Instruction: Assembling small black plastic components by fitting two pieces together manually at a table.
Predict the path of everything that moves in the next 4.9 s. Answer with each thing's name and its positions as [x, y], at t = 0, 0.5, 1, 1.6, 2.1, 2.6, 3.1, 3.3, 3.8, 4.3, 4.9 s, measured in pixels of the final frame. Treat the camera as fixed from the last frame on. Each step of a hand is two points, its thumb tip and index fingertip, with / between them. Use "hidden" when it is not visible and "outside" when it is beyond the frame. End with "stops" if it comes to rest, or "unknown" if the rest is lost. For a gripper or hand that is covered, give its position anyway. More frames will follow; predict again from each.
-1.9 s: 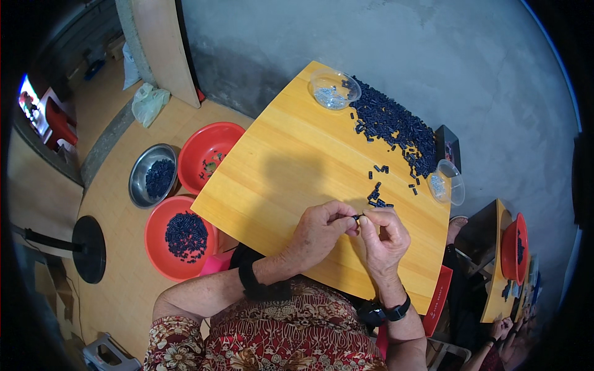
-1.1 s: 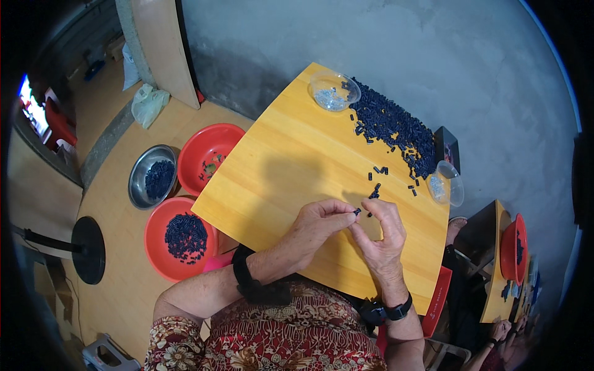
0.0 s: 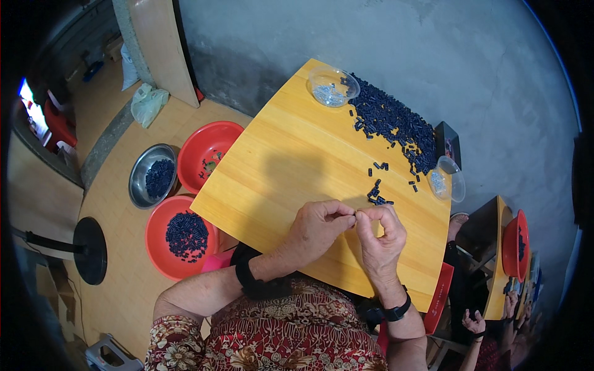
left hand: [350, 219]/[351, 218] [353, 213]/[359, 216] [353, 218]/[359, 221] [355, 220]/[358, 220] [353, 221]/[359, 221] [352, 216]/[358, 213] [352, 214]/[357, 213] [353, 211]/[358, 213] [352, 218]/[356, 224] [352, 222]/[355, 228] [351, 227]/[353, 231]
right hand: [358, 216]/[362, 217] [352, 224]/[363, 206] [363, 223]/[369, 208] [363, 220]/[366, 217] [362, 221]/[363, 216] [365, 217]/[367, 208] [352, 223]/[363, 204] [354, 223]/[366, 205] [352, 225]/[363, 208] [353, 228]/[364, 219] [351, 230]/[361, 227]

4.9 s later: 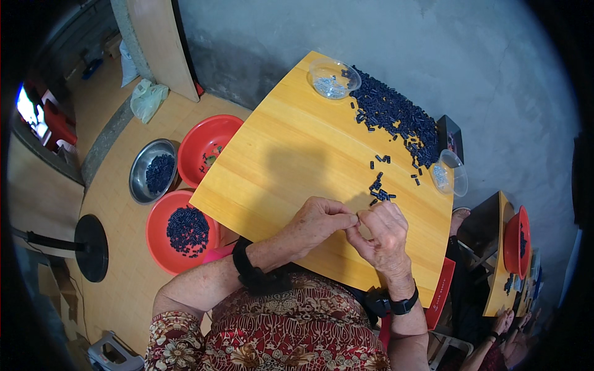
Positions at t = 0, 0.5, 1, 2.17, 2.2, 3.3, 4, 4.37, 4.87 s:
small bunch of black plastic pieces: [379, 189] [379, 189] [379, 189] [379, 189] [379, 189] [378, 186] [383, 189] [386, 201] hidden
left hand: [353, 221]/[355, 225] [346, 201]/[350, 203] [164, 167]/[168, 165] [168, 176]/[173, 172] [169, 175]/[173, 172] [188, 163]/[192, 158] [200, 185]/[206, 185] [215, 188]/[217, 186] [177, 186]/[183, 190]
right hand: [353, 223]/[363, 221] [355, 217]/[363, 204] [431, 197]/[434, 193] [399, 184]/[415, 166] [398, 184]/[414, 166] [394, 148]/[376, 146] [371, 226]/[383, 174] [379, 208]/[378, 176] [384, 199]/[380, 175]

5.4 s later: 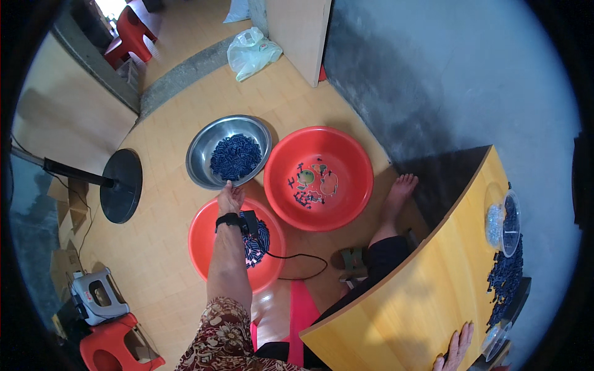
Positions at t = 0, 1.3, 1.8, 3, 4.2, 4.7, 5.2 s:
stainless steel basin: [229, 152] [293, 186] [295, 207] [338, 230] [331, 196] [336, 230] [333, 188]
left hand: [227, 181]/[231, 181] [230, 214]/[233, 204] [230, 221]/[236, 212] [245, 234]/[249, 230] [236, 214]/[235, 209] [247, 235]/[249, 233] [246, 207]/[243, 205]

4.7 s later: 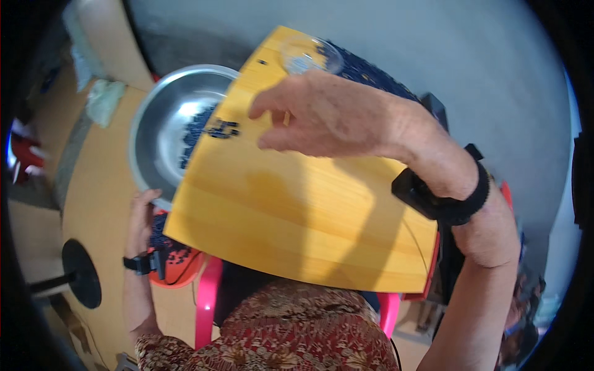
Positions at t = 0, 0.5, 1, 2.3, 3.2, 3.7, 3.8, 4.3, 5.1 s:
stainless steel basin: [186, 134] [181, 124] [158, 152] [188, 137] [122, 173] [119, 185] [124, 182] [130, 182] [131, 175]
left hand: [157, 193]/[158, 192] [151, 181]/[150, 183] [151, 191]/[153, 190] [167, 191]/[169, 187] [128, 208]/[131, 210] [130, 210]/[131, 210] [134, 205]/[135, 205] [141, 204]/[143, 202] [116, 170]/[120, 168]
right hand: [278, 135]/[266, 112] [411, 326]/[402, 305] [276, 126]/[245, 110] [221, 140]/[218, 106] [235, 173]/[224, 142] [248, 170]/[232, 138] [254, 168]/[236, 135] [252, 172]/[236, 137] [234, 162]/[228, 137]

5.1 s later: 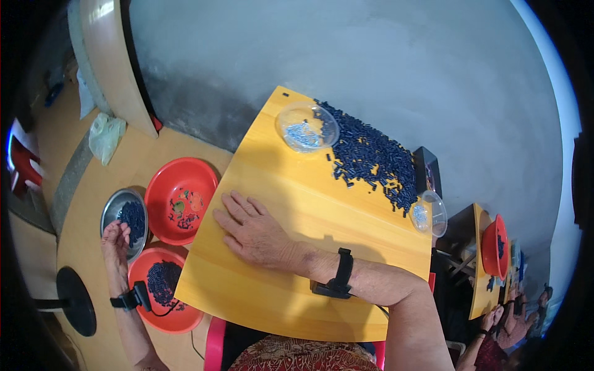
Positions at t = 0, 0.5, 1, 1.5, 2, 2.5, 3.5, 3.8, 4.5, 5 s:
large bunch of black plastic pieces: hidden [352, 165] [352, 165] [353, 161] [353, 179] [361, 183] [368, 187] [365, 185] [371, 196] [374, 203]
left hand: [113, 225]/[117, 222] [273, 223]/[277, 219] [376, 165]/[366, 159] [377, 184]/[375, 160] [378, 206]/[383, 180] [395, 214]/[404, 197] [380, 217]/[390, 194] [354, 180]/[350, 155] [356, 215]/[359, 186] [356, 234]/[364, 205]
right hand: [228, 238]/[221, 214] [368, 274]/[368, 258] [400, 278]/[404, 264] [392, 282]/[396, 268] stops

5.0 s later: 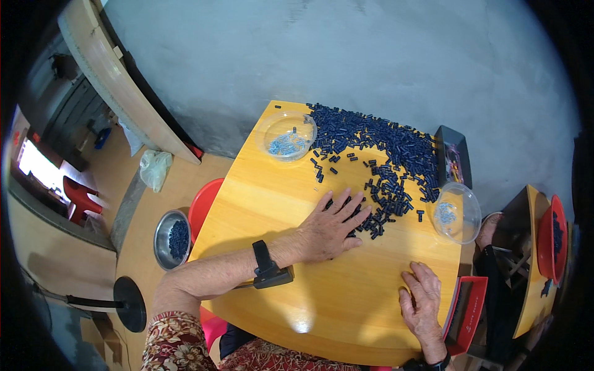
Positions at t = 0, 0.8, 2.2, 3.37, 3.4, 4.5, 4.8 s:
large bunch of black plastic pieces: [373, 206] [352, 221] stops
left hand: [358, 241]/[366, 208] [330, 183]/[319, 156] [314, 240]/[315, 208] [319, 248]/[328, 241] [323, 248]/[332, 242] [327, 251]/[335, 244] [329, 253]/[336, 244]
right hand: [403, 294]/[407, 277] [406, 295]/[408, 278] [397, 295]/[394, 279] [368, 251]/[366, 243] [364, 253]/[362, 244] [339, 269]/[342, 257] [336, 265]/[339, 257]

